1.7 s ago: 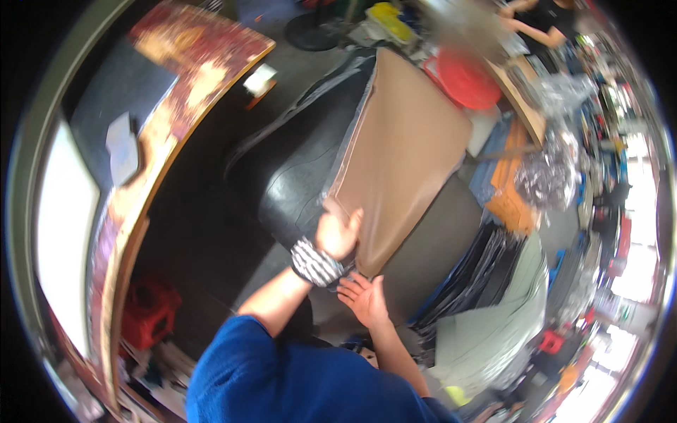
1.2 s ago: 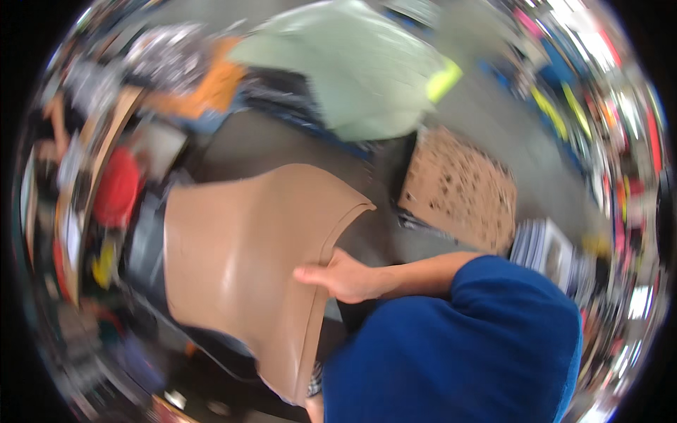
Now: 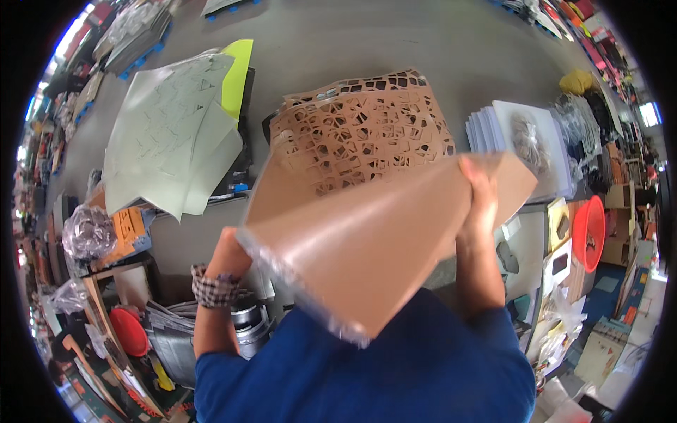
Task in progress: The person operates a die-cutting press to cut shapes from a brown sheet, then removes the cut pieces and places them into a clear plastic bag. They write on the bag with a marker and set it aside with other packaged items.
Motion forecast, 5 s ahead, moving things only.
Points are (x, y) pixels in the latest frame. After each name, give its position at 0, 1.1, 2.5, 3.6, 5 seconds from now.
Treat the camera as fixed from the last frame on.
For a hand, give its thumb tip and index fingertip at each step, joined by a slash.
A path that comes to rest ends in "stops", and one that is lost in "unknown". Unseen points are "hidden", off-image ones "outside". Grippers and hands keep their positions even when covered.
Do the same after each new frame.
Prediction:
large brown sheet: (365, 235) (472, 164) stops
left hand: (251, 236)/(258, 232) (381, 241)/(379, 241) (477, 343)/(474, 343) (553, 405)/(555, 406) (521, 412)/(518, 411)
right hand: (465, 158)/(455, 148) (462, 213)/(466, 216) (389, 364)/(384, 366) outside outside/(520, 422)

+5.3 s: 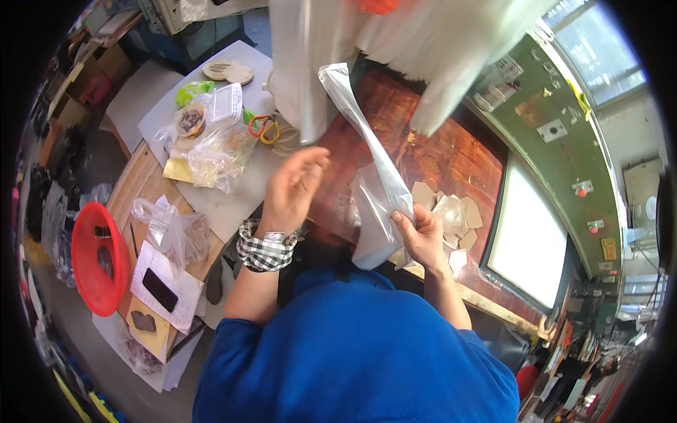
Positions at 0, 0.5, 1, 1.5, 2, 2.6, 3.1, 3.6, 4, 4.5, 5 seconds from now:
clear plastic bag: (379, 196) (389, 217) (366, 221) (391, 221) (397, 248) (429, 269) (463, 297) (467, 287) (466, 267) (482, 283) (470, 299)
pile of brown cut pieces: (451, 218) (451, 218) (451, 218) (451, 218) (451, 218) (451, 218) (457, 216) (463, 207) (507, 239) (488, 282) (468, 291)
left hand: (317, 159)/(322, 147) (366, 214)/(367, 215) (381, 222)/(380, 217) (394, 227)/(398, 230) (328, 134)/(334, 142) (408, 171)/(404, 176) (437, 240)/(471, 228) (453, 212)/(480, 204) (476, 241)/(510, 243) (476, 292)/(490, 291) (457, 255)/(472, 243)
right hand: (394, 215)/(394, 216) (434, 205)/(434, 201) (393, 228)/(398, 228) (410, 231)/(415, 227) (463, 290)/(458, 293) (461, 336)/(465, 308) (482, 344)/(495, 328) (493, 326)/(505, 309) (485, 283)/(494, 268) (495, 314)/(509, 295) (503, 331)/(511, 313)

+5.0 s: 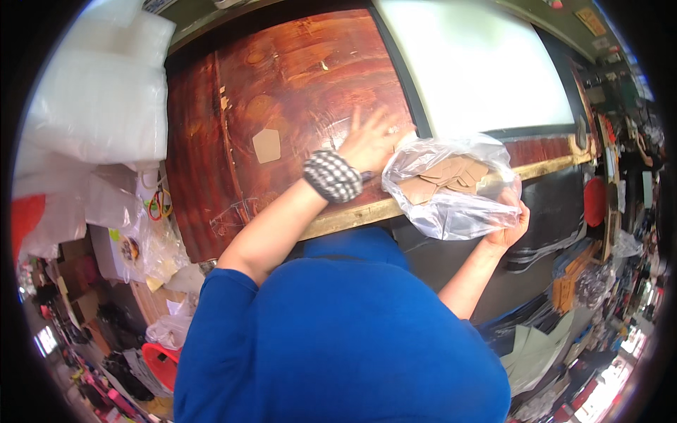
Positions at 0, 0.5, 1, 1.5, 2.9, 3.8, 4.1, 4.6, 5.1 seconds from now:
clear plastic bag: (453, 188) (452, 189) (447, 189) (461, 178) (232, 309) (189, 371) (213, 271) (172, 305) (203, 280)
pile of brown cut pieces: (444, 180) (446, 179) (446, 178) (461, 176) hidden hidden hidden (178, 289) (216, 275)
small brown cut piece: (267, 145) (261, 111) (360, 125) hidden hidden hidden hidden hidden hidden
small brown cut piece: hidden hidden hidden hidden (215, 343) (405, 173) (407, 155) outside (151, 387)
left hand: (394, 154)/(403, 126) (282, 139)/(273, 131) (345, 136)/(345, 117) (437, 200)/(457, 194) (157, 333)/(141, 300) unknown
right hand: (522, 206)/(519, 177) (517, 208)/(517, 172) (504, 203)/(514, 168) (503, 205)/(513, 174) (316, 319)/(269, 294) (402, 162)/(415, 147) (436, 130)/(420, 125) (290, 390)/(289, 385) (237, 254)/(207, 244)

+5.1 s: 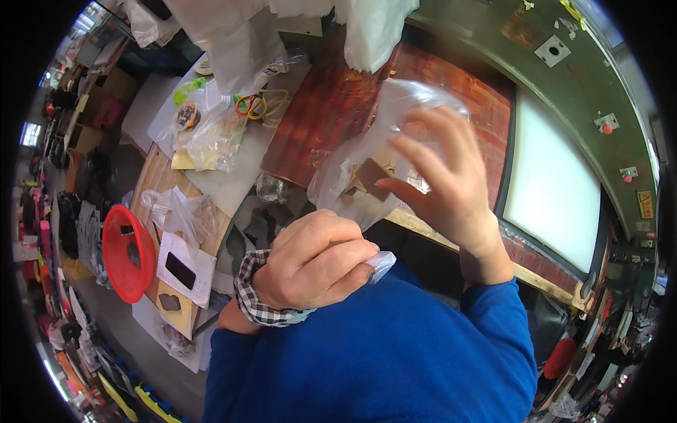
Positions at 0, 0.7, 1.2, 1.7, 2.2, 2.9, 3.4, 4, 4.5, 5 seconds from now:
clear plastic bag: (370, 169) (320, 214) (289, 248) (268, 287) (273, 279) (382, 217) (404, 208) (399, 211) (443, 175) (398, 195)
clear bag of brown pieces: (182, 215) (182, 215) (182, 215) (204, 215) (188, 242) (323, 187) (350, 190) (354, 154) (364, 150) (361, 150)
left hand: (371, 255)/(370, 245) (446, 239)/(437, 225) (216, 239)/(207, 220) (225, 193)/(208, 179) (149, 212)/(165, 217) (373, 192)/(374, 175) (409, 193)/(430, 138) (379, 200)/(384, 154) (412, 152)/(407, 151) (383, 135)/(368, 113)
right hand: (395, 178)/(410, 149) (434, 269)/(403, 205) (308, 243)/(318, 257) (285, 271)/(283, 292) (292, 253)/(288, 264) (372, 165)/(365, 153) (381, 158)/(385, 158) (404, 187)/(404, 163) (404, 177)/(405, 158) (395, 189)/(396, 172)

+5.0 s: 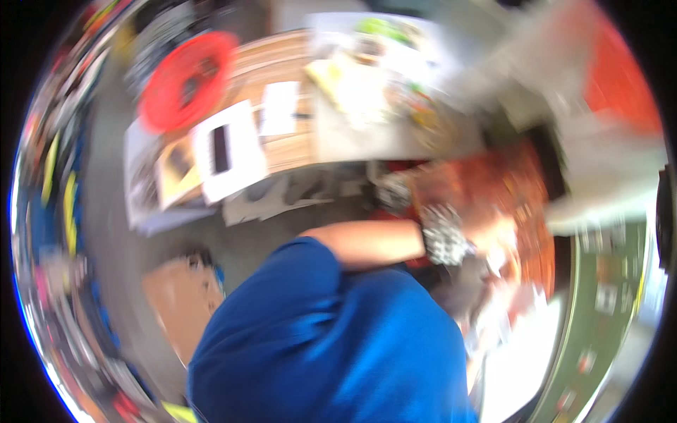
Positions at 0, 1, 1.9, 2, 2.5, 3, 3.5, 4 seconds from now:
clear plastic bag: (471, 296) (483, 297) (462, 306) (461, 302) (484, 298) (478, 288) (465, 243) (466, 234)
clear bag of brown pieces: (490, 256) (516, 275) (483, 240) (478, 240) (484, 240) (473, 228) (467, 220) (483, 215)
left hand: (500, 253)/(506, 229) (463, 302)/(506, 268) (478, 291)/(487, 286) (482, 291)/(485, 285) (498, 282)/(491, 279) (496, 270)/(505, 262) (482, 236)/(504, 208) (448, 250)/(485, 237)
right hand: (476, 293)/(485, 283) (459, 278)/(473, 274) (474, 306)/(491, 303) (476, 306)/(491, 300) (500, 303)/(511, 288) (509, 311)/(523, 297) (439, 278)/(476, 274) (435, 275)/(455, 263)

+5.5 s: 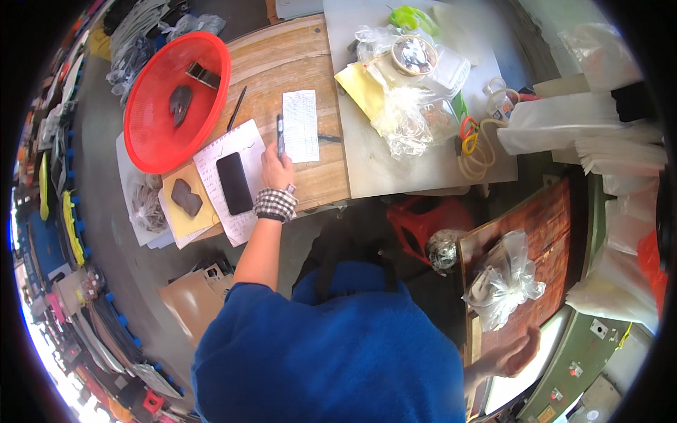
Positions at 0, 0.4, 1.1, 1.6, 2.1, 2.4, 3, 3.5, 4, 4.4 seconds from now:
clear bag of brown pieces: (497, 270) (497, 270) (497, 270) (510, 265) (500, 245) stops
black marker: (280, 137) (505, 331) (487, 406) (492, 356) (499, 342) (496, 337) (494, 330) (490, 335) (493, 332) (488, 338)
black marker cap: hidden hidden hidden (503, 294) (506, 276) stops
left hand: (288, 154)/(279, 141) (472, 325)/(500, 308) (491, 359)/(469, 349) (485, 299)/(518, 296) (486, 292)/(511, 275) (483, 290)/(521, 275) stops
right hand: (527, 335)/(535, 327) (517, 317)/(502, 282) (496, 405)/(493, 401) (502, 346)/(499, 342) (508, 331)/(507, 325) (506, 325)/(505, 320) (501, 315)/(503, 318) (497, 318)/(500, 322) (499, 316)/(502, 320) (495, 323)/(496, 327)

